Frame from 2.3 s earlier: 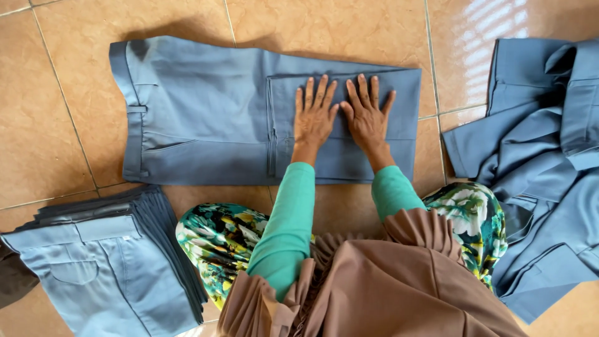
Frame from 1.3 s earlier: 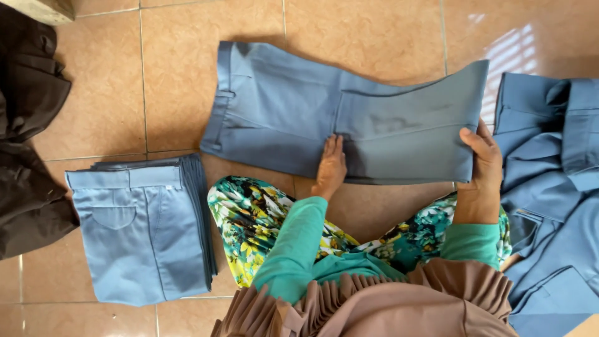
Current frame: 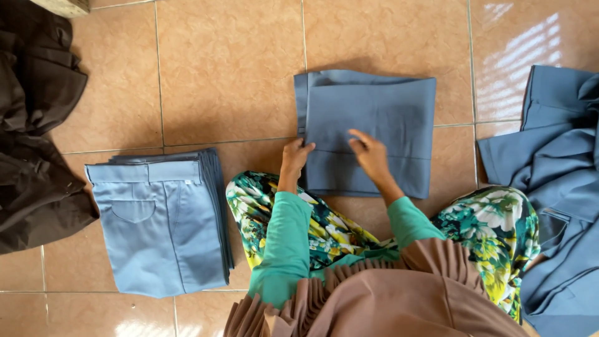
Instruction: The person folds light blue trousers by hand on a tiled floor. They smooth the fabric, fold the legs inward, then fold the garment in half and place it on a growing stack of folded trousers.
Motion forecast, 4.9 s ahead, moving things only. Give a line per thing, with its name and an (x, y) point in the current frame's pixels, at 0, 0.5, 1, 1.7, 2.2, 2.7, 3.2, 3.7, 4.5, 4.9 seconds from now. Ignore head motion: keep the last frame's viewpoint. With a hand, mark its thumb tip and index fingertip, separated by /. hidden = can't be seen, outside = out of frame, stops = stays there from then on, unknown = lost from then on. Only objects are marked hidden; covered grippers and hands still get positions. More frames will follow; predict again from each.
light blue trousers: (367, 134) (367, 128) (370, 118) (370, 118) (370, 118) (370, 118) (379, 125) (324, 150) (367, 111) (375, 120)
left hand: (315, 141)/(304, 138) (310, 149)/(300, 134) (363, 120)/(362, 101) (340, 84)/(334, 65) (369, 139)/(366, 120) (321, 150)/(300, 133) (335, 158)/(311, 150) (318, 153)/(299, 149) (331, 150)/(323, 158) (328, 163)/(300, 152)
right hand: (352, 142)/(350, 131) (395, 142)/(404, 125) (371, 118)/(373, 102) (413, 79)/(425, 56) (377, 130)/(385, 111) (383, 156)/(390, 135) (383, 186)/(402, 145) (357, 190)/(357, 185) (404, 152)/(418, 142) (432, 149)/(446, 138)

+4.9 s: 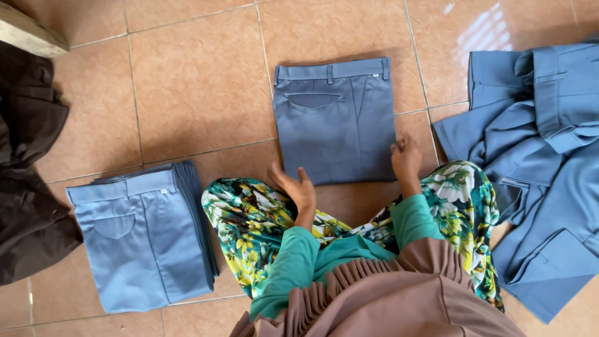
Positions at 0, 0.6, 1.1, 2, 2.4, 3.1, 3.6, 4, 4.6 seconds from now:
light blue trousers: (335, 122) (335, 122) (335, 122) (344, 127) (344, 124) (210, 135) (137, 242) stops
left hand: (298, 168)/(270, 160) (305, 135)/(298, 118) (329, 110)/(325, 90) (310, 134)/(295, 138) (308, 130)/(299, 133) (170, 143)/(162, 147) (103, 257)/(88, 261) (110, 261)/(64, 269) (156, 223)/(133, 223)
right hand: (393, 144)/(405, 133) (366, 136)/(378, 117) (345, 102)/(352, 83) (379, 123)/(392, 118) (381, 117)/(393, 114) (247, 132)/(257, 115) (170, 244)/(179, 218) (182, 233)/(190, 213) (150, 216)/(136, 198)

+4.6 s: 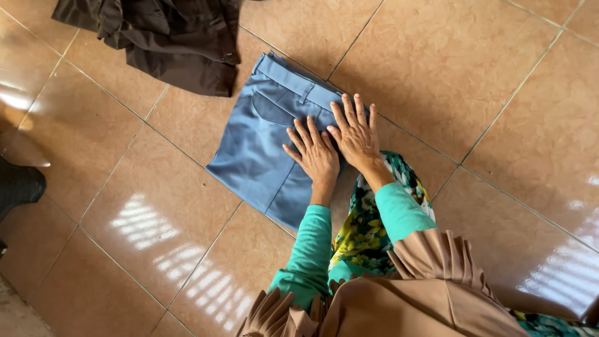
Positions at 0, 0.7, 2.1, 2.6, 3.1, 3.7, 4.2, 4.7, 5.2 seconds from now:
left hand: (324, 134)/(308, 118) (369, 122)/(358, 99) (548, 239)/(565, 221) outside outside outside outside outside outside
right hand: (329, 127)/(333, 103) (373, 117)/(382, 93) (559, 242)/(582, 242) outside outside outside outside outside outside

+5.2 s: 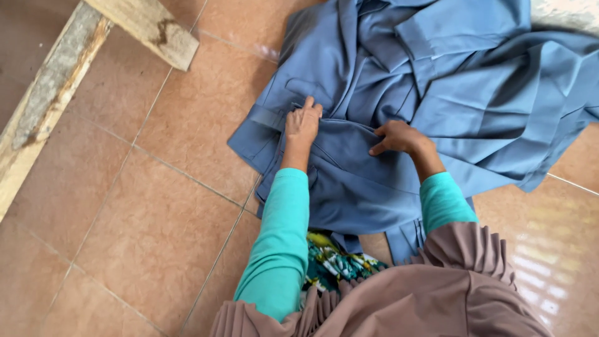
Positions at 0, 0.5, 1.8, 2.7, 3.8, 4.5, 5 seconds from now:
light blue trousers: (412, 164) (372, 170) (189, 305) (179, 322) outside outside outside
left hand: (313, 116)/(316, 117) (220, 182)/(217, 178) outside outside (179, 335)/(163, 335) (184, 331)/(175, 325) (190, 298)/(173, 292)
right hand: (371, 154)/(378, 135) (335, 156)/(339, 150) (209, 336)/(211, 332) (228, 326)/(221, 327) (242, 249)/(252, 235) (254, 259)/(256, 241) (217, 273)/(209, 255)

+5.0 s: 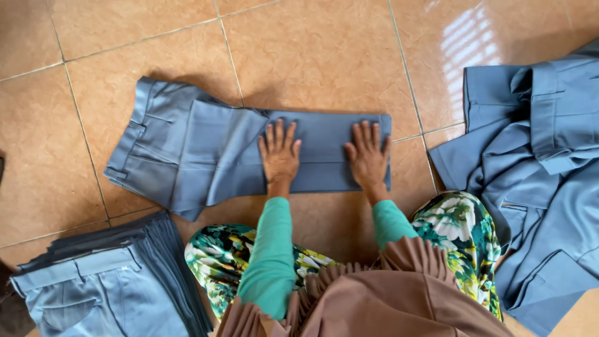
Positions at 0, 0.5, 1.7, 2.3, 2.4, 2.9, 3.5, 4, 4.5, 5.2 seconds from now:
light blue trousers: (245, 150) (245, 150) (316, 163) (279, 148) (282, 147) (277, 152) (281, 150) (307, 153) (323, 158) (322, 157)
left hand: (298, 140)/(293, 123) (285, 158)/(272, 142) (409, 162)/(410, 152) (282, 145)/(282, 152) (297, 157)/(285, 150) (335, 151)/(333, 131) (310, 179)/(291, 166) (330, 178)/(317, 164) (309, 156)/(330, 151) (271, 179)/(257, 173)
right hand: (347, 143)/(356, 124) (379, 145)/(401, 129) (455, 156)/(461, 135) (305, 158)/(315, 137) (325, 156)/(332, 140) (340, 149)/(347, 129) (396, 164)/(413, 148) (426, 170)/(433, 158) (324, 169)/(336, 134) (358, 175)/(359, 162)

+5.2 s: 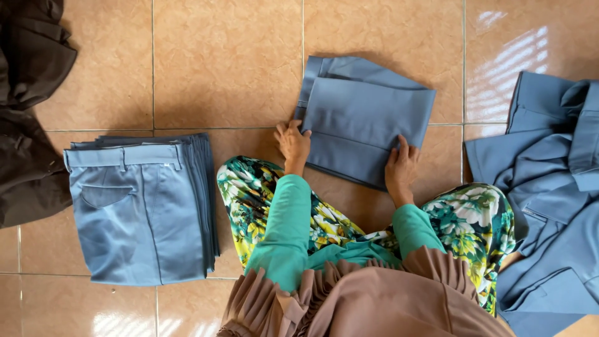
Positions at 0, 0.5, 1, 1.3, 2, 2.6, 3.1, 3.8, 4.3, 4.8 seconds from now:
light blue trousers: (365, 124) (367, 124) (366, 120) (366, 120) (366, 120) (366, 120) (375, 137) (355, 126) stops
left hand: (309, 134)/(298, 125) (318, 152)/(306, 151) (346, 134)/(344, 115) (341, 134)/(337, 114) (336, 134)/(336, 112) (322, 137)/(298, 124) (345, 155)/(316, 153) (374, 100)/(366, 93) (354, 149)/(341, 128) (357, 147)/(344, 126)
right hand: (396, 148)/(400, 135) (407, 130)/(411, 116) (377, 142)/(388, 123) (403, 134)/(422, 118) (382, 97)/(399, 76) (391, 158)/(409, 134) (377, 192)/(393, 150) (387, 160)/(399, 149) (383, 136)/(388, 123) (343, 102)/(348, 100)

